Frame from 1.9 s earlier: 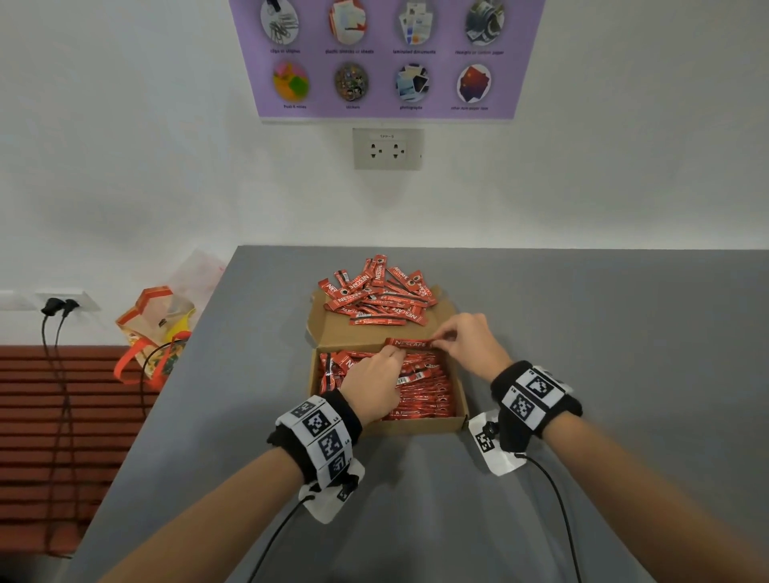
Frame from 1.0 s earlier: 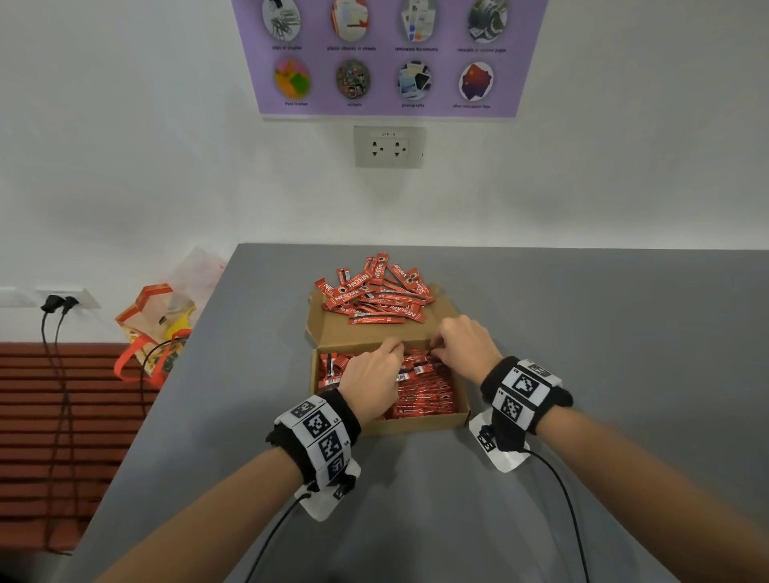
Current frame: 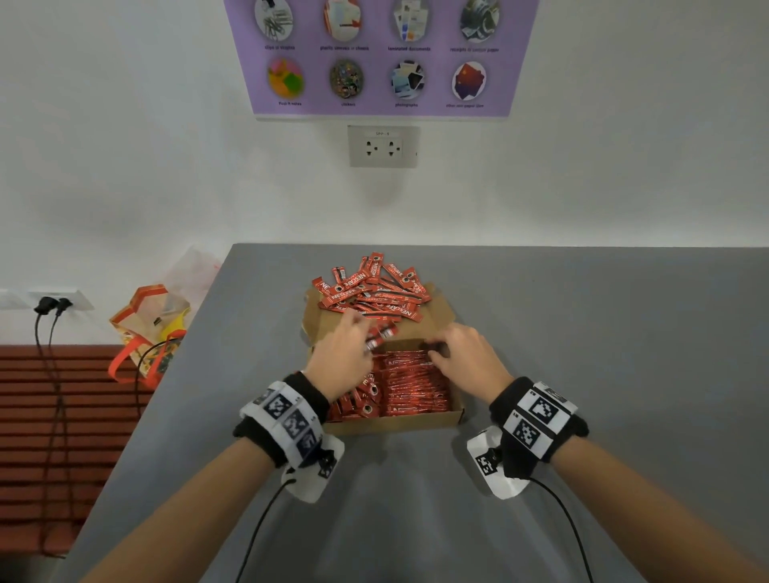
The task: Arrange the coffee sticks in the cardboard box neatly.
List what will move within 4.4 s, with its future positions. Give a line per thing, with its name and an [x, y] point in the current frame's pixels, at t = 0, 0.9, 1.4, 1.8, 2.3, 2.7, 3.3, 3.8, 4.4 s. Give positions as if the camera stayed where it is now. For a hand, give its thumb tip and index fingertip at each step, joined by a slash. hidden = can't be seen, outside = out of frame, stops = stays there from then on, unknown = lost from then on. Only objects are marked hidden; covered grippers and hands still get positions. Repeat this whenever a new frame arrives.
large bunch of red coffee sticks: [375, 335] [323, 331] [317, 321] [315, 304] [360, 284] [345, 297] [358, 358] [360, 375] [360, 371]
small bunch of red coffee sticks: hidden [328, 385] [327, 372] [335, 346] [369, 327] [420, 308] [445, 321] [446, 328] [432, 343]
left hand: [366, 346]/[376, 317] [316, 348]/[312, 328] [310, 336]/[316, 330] [325, 306]/[322, 311] [377, 275]/[371, 275] [356, 283]/[351, 280] [367, 401]/[368, 356] [369, 413]/[355, 353] [361, 397]/[350, 362]
right hand: [427, 350]/[426, 345] [326, 408]/[332, 357] [329, 371]/[328, 362] [331, 353]/[321, 342] [362, 316]/[348, 296] [413, 300]/[410, 291] [434, 325]/[437, 322] [437, 328]/[441, 324] [427, 347]/[437, 332]

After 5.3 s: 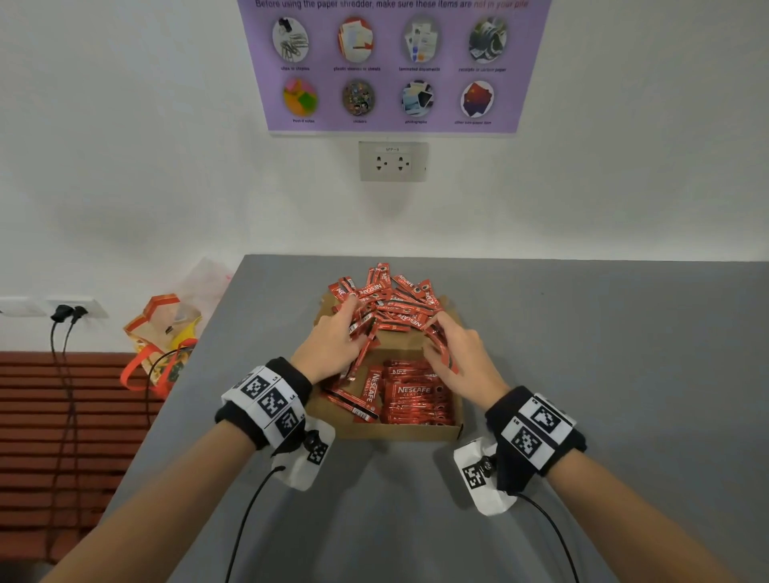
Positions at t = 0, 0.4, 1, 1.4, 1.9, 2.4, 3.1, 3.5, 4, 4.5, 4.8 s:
large bunch of red coffee sticks: [359, 327] [364, 320] [356, 296] [367, 303] [357, 312] [357, 316] [344, 313] [346, 315] [353, 328] [360, 326] [365, 327]
small bunch of red coffee sticks: [437, 339] [442, 332] [403, 347] [411, 339] [421, 329] [420, 317] [413, 316] [410, 316] [428, 329] [439, 332] [430, 334]
red coffee stick: hidden hidden hidden hidden hidden hidden hidden [380, 336] [397, 348] [403, 352] [408, 354]
left hand: [372, 332]/[371, 302] [377, 323]/[377, 305] [370, 290]/[375, 292] [391, 310]/[376, 289] [385, 317]/[366, 296] [384, 329]/[371, 309] [363, 333]/[355, 319] [366, 334]/[358, 316] [383, 346]/[374, 332] [383, 341]/[376, 334] [391, 341]/[384, 335]
right hand: [418, 347]/[419, 329] [424, 329]/[416, 321] [370, 360]/[375, 347] [365, 348]/[362, 345] [400, 335]/[394, 309] [403, 306]/[399, 312] [366, 407]/[369, 383] [385, 318]/[391, 311] [406, 339]/[410, 344] [416, 347]/[422, 347] [406, 353]/[410, 348]

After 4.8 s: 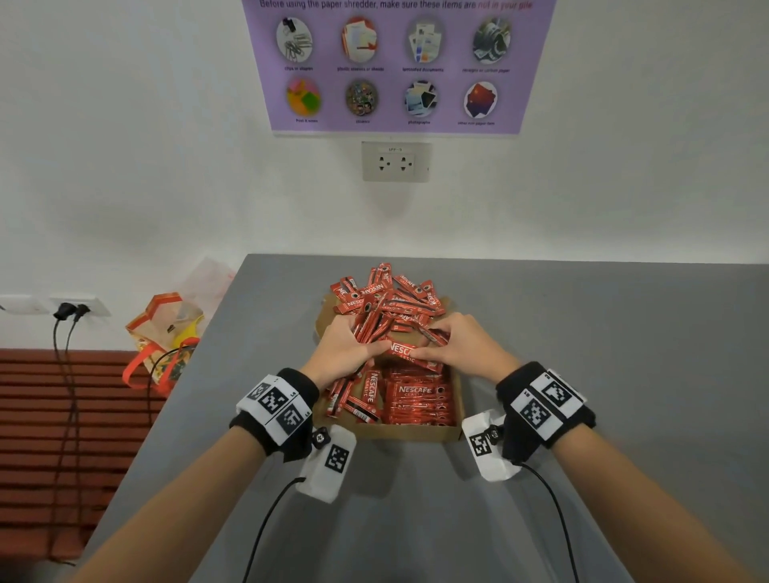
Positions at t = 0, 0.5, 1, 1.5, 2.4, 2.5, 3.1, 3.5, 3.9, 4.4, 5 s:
large bunch of red coffee sticks: [367, 327] [404, 368] [408, 372] [403, 359] [403, 342] [403, 344] [401, 358] [401, 361] [396, 352] [363, 363] [363, 353]
small bunch of red coffee sticks: [431, 334] [435, 332] [428, 348] [434, 350] [435, 348] [438, 349] [436, 370] [433, 373] [434, 369] [444, 356] [444, 366]
left hand: [393, 341]/[386, 336] [401, 389]/[410, 372] [396, 394]/[408, 373] [404, 370]/[400, 359] [395, 352]/[394, 352] [396, 353]/[395, 349] [407, 385]/[395, 370] [404, 390]/[394, 374] [402, 377]/[391, 364] [351, 377]/[353, 362] [371, 376]/[356, 366]
right hand: [407, 353]/[412, 348] [425, 343]/[426, 335] [428, 354]/[433, 353] [426, 356]/[436, 354] [432, 354]/[440, 349] [429, 353]/[440, 348] [427, 387]/[431, 377] [425, 389]/[433, 381] [424, 386]/[434, 380] [430, 362]/[441, 363] [437, 382]/[439, 366]

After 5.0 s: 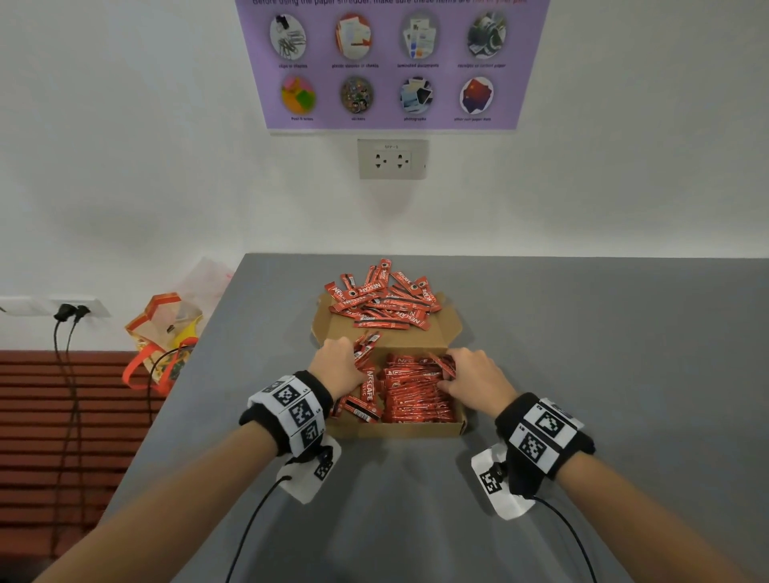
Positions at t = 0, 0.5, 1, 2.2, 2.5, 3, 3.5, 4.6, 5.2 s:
large bunch of red coffee sticks: [361, 351] [363, 349] [361, 351] [354, 341] [344, 323] [332, 306] [342, 322] [339, 315] [309, 313]
small bunch of red coffee sticks: [442, 364] [443, 365] [445, 366] [446, 367] [405, 357] [395, 357] [415, 344] [400, 329] [367, 331]
red coffee stick: hidden hidden hidden hidden hidden hidden [383, 341] [386, 340] [351, 350]
left hand: [369, 374]/[354, 364] [373, 383]/[353, 370] [352, 371]/[349, 367] [347, 364]/[340, 353] [354, 342]/[338, 338] [343, 317]/[334, 326] [378, 322]/[373, 315] [375, 314]/[364, 305] [311, 330]/[312, 326]
right hand: [435, 380]/[437, 364] [434, 380]/[436, 369] [435, 382]/[440, 371] [435, 383]/[437, 368] [379, 361]/[397, 362] [382, 371]/[383, 362] [414, 351]/[410, 343] [384, 333]/[384, 325] [366, 345]/[362, 331]

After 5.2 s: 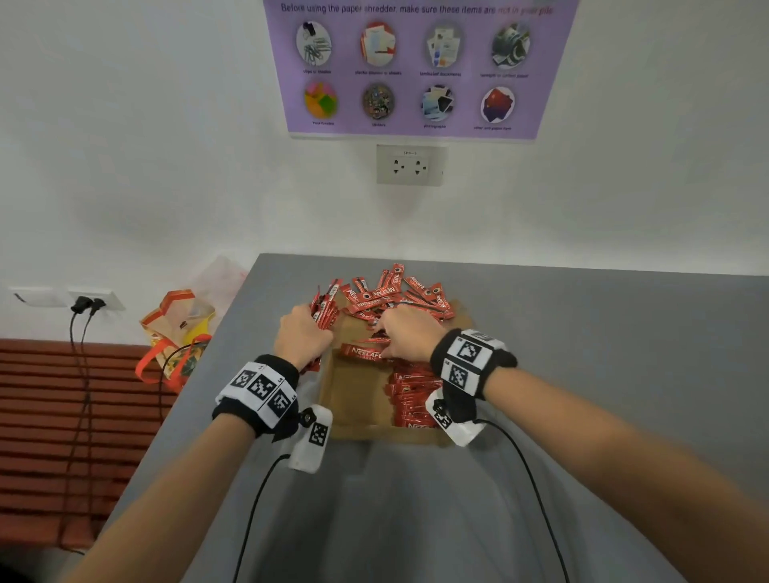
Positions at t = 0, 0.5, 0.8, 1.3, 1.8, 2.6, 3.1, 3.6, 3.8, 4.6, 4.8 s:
large bunch of red coffee sticks: [323, 315] [336, 336] [335, 336] [333, 329] [340, 338] [341, 336] [343, 336] [341, 331] [348, 296] [347, 299] [350, 302]
small bunch of red coffee sticks: [380, 335] [382, 330] [383, 327] [384, 322] [380, 383] [376, 383] [384, 395] [391, 355] [428, 300] [423, 363] [423, 362]
left hand: [325, 332]/[326, 328] [349, 356]/[337, 344] [350, 355]/[335, 338] [342, 345]/[330, 333] [346, 358]/[331, 343] [348, 358]/[333, 344] [347, 358]/[334, 345] [342, 350]/[334, 340] [360, 309]/[352, 306] [367, 308]/[361, 309] [371, 312]/[365, 311]
right hand: [379, 349]/[375, 335] [371, 348]/[367, 342] [368, 343]/[365, 340] [382, 331]/[388, 331] [387, 390]/[389, 376] [377, 391]/[385, 373] [389, 401]/[390, 382] [383, 362]/[388, 364] [415, 311]/[418, 312] [420, 383]/[421, 373] [424, 378]/[430, 373]

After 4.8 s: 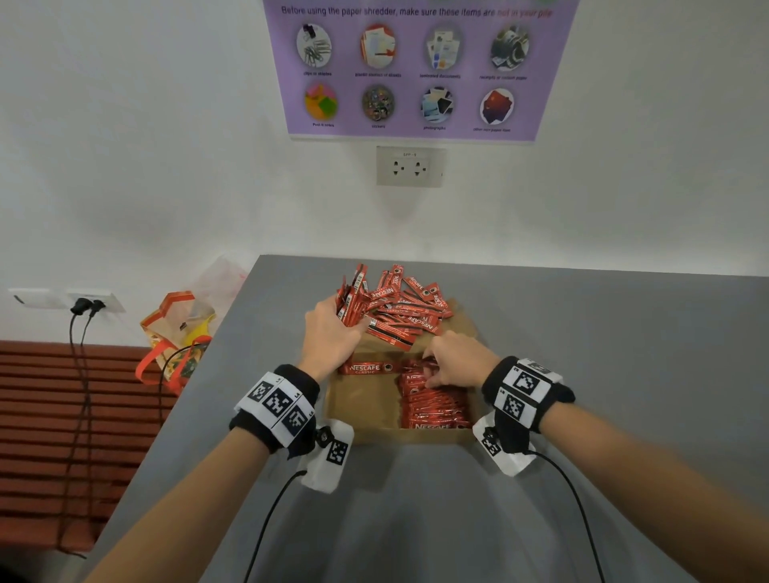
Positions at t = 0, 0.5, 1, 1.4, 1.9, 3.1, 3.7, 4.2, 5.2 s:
large bunch of red coffee sticks: [351, 303] [351, 304] [339, 315] [337, 332] [348, 321] [326, 337] [333, 341] [336, 340] [315, 322]
red coffee stick: hidden hidden [382, 342] [381, 332] [386, 343] [361, 370] [358, 373] stops
left hand: [372, 313]/[366, 312] [372, 314]/[365, 311] [358, 324]/[353, 327] [365, 324]/[361, 329] [372, 338]/[362, 324] [346, 351]/[338, 346] [341, 362]/[334, 345] [341, 360]/[337, 344] [334, 301]/[336, 319]
right hand: [424, 379]/[430, 374] [412, 380]/[415, 374] [404, 319]/[399, 316] [397, 327]/[393, 325] [394, 353]/[394, 336] [371, 363]/[369, 362] [365, 352]/[367, 350] [361, 367]/[368, 356] [332, 334]/[343, 325]

